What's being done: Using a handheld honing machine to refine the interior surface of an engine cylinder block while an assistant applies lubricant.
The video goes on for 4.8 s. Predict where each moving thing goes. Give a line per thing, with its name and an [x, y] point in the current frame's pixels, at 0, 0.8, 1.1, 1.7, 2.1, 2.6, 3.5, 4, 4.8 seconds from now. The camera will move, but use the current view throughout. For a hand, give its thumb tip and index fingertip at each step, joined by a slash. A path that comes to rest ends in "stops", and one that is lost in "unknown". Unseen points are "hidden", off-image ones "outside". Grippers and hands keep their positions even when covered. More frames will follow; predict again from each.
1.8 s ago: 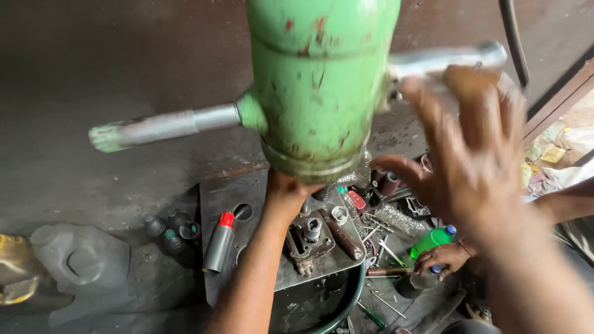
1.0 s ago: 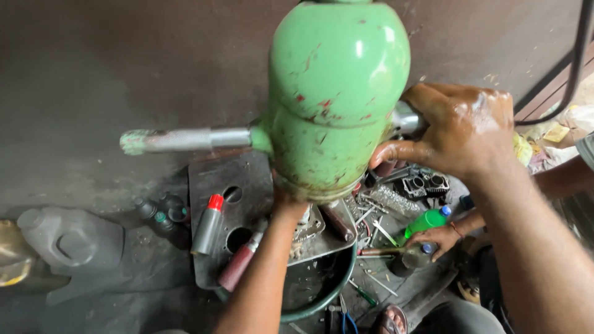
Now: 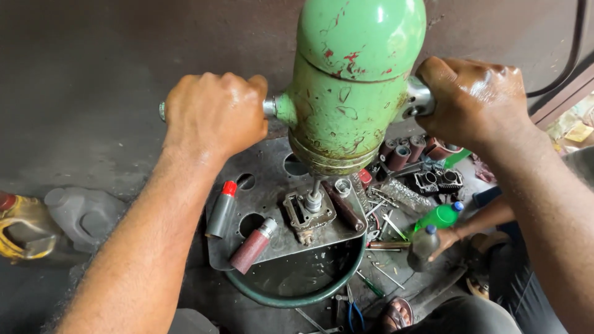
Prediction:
green handheld honing machine: [353, 79] [350, 95] [359, 75] [354, 88] [358, 87] [357, 75] [359, 69] [353, 104] [358, 73]
left hand: [253, 118]/[247, 99] [254, 130]/[248, 122] [253, 110]/[247, 104] [249, 119]/[244, 114] [254, 123]/[249, 119] [250, 113]/[233, 103] [249, 110]/[241, 99] [261, 133]/[253, 126] [251, 110]/[239, 100]
right hand: [424, 108]/[428, 77] [414, 117]/[416, 85] [428, 103]/[432, 52] [417, 108]/[419, 73] [414, 113]/[420, 71] [415, 95]/[423, 64] [439, 93]/[435, 55] [420, 125]/[423, 94] [423, 93]/[431, 59]

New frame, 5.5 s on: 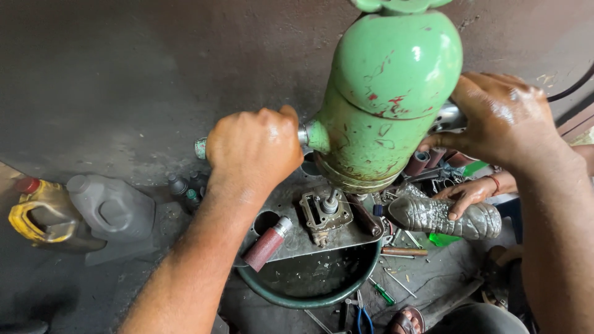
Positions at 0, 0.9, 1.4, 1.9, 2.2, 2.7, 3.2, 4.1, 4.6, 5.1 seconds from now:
green handheld honing machine: [387, 105] [405, 80] [394, 80] [395, 80] [407, 78] [402, 77] [382, 86] [370, 82] [363, 83] [363, 92]
left hand: [279, 133]/[277, 131] [293, 114]/[292, 117] [285, 117]/[284, 119] [288, 118]/[289, 116] [301, 116]/[302, 114] [321, 109]/[317, 115] [285, 121]/[274, 111] [263, 122]/[264, 127] [263, 119]/[262, 120] [268, 124]/[262, 121]
right hand: [430, 148]/[442, 92] [319, 223]/[316, 210] [328, 209]/[334, 205] [330, 207]/[333, 202] [333, 214]/[331, 206] [324, 161]/[309, 157] [417, 193]/[424, 176] [413, 99]/[432, 63] [434, 96]/[434, 70] [434, 105]/[443, 87]

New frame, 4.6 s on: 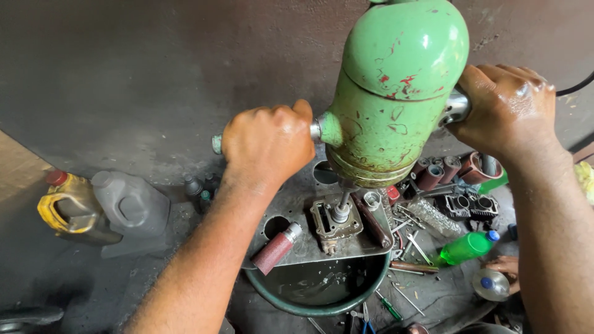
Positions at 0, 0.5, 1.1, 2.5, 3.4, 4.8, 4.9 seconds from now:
green handheld honing machine: [392, 96] [391, 103] [396, 117] [407, 86] [398, 104] [410, 93] [414, 87]
left hand: [292, 126]/[291, 127] [295, 131]/[291, 128] [301, 137]/[299, 139] [293, 112]/[291, 120] [296, 129]/[293, 133] [299, 125]/[292, 116] [299, 120]/[294, 112]
right hand: [461, 110]/[463, 85] [461, 119]/[472, 102] [461, 134]/[468, 106] [460, 104]/[476, 68] [470, 123]/[476, 101] [473, 108]/[482, 79] [468, 100]/[484, 73]

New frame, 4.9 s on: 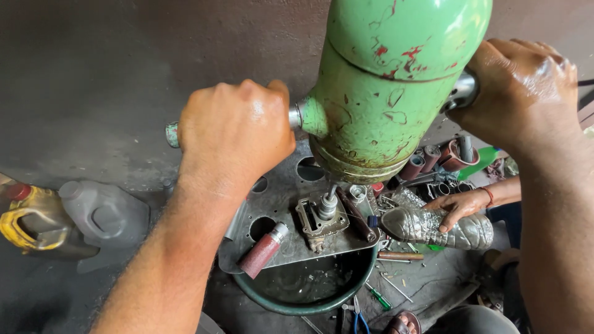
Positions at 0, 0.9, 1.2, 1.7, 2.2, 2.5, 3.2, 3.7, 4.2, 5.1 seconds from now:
green handheld honing machine: [392, 79] [378, 92] [374, 98] [375, 106] [386, 100] [396, 88] [390, 86] [388, 93] [384, 100] [390, 78]
left hand: [273, 119]/[266, 110] [267, 122]/[263, 130] [267, 127]/[263, 132] [271, 132]/[268, 138] [271, 132]/[269, 133] [273, 124]/[268, 122] [263, 121]/[266, 132] [265, 126]/[268, 138] [270, 129]/[270, 136] [275, 117]/[263, 105]
right hand: [447, 91]/[463, 62] [444, 104]/[451, 78] [447, 108]/[452, 86] [448, 120]/[451, 98] [438, 105]/[448, 81] [443, 92]/[466, 69] [437, 89]/[457, 70] [442, 101]/[453, 76] [448, 111]/[450, 83] [442, 88]/[465, 65]

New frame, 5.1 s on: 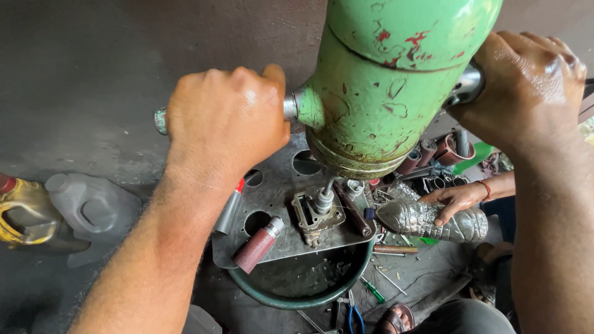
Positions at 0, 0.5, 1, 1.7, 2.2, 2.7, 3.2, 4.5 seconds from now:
green handheld honing machine: [392, 72] [389, 76] [379, 85] [374, 97] [385, 77] [389, 68] [388, 79] [387, 77]
left hand: [273, 112]/[260, 99] [257, 107]/[261, 117] [258, 115]/[259, 123] [266, 124]/[262, 128] [271, 113]/[262, 101] [262, 96]/[262, 100] [268, 107]/[266, 116] [270, 109]/[263, 102]
right hand: [444, 83]/[468, 59] [445, 80]/[463, 63] [447, 92]/[459, 69] [451, 108]/[453, 91] [457, 93]/[465, 61] [442, 79]/[467, 55] [446, 90]/[459, 67] [449, 91]/[462, 62]

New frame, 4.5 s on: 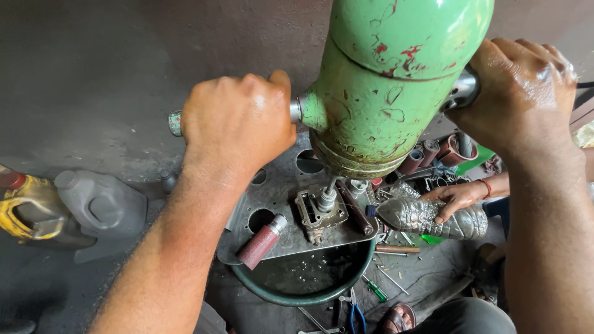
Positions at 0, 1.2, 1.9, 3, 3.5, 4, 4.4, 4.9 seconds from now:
green handheld honing machine: [392, 77] [385, 87] [383, 103] [396, 68] [376, 85] [372, 95] [383, 108] [393, 86]
left hand: [274, 109]/[267, 101] [268, 117]/[266, 122] [273, 126]/[271, 132] [264, 101]/[265, 102] [263, 112]/[259, 119] [260, 124]/[259, 129] [273, 132]/[272, 139] [274, 120]/[267, 117]
right hand: [453, 92]/[467, 63] [446, 99]/[458, 74] [449, 113]/[460, 100] [439, 82]/[463, 55] [441, 94]/[451, 71] [450, 104]/[455, 92] [442, 112]/[452, 96] [445, 90]/[463, 74]

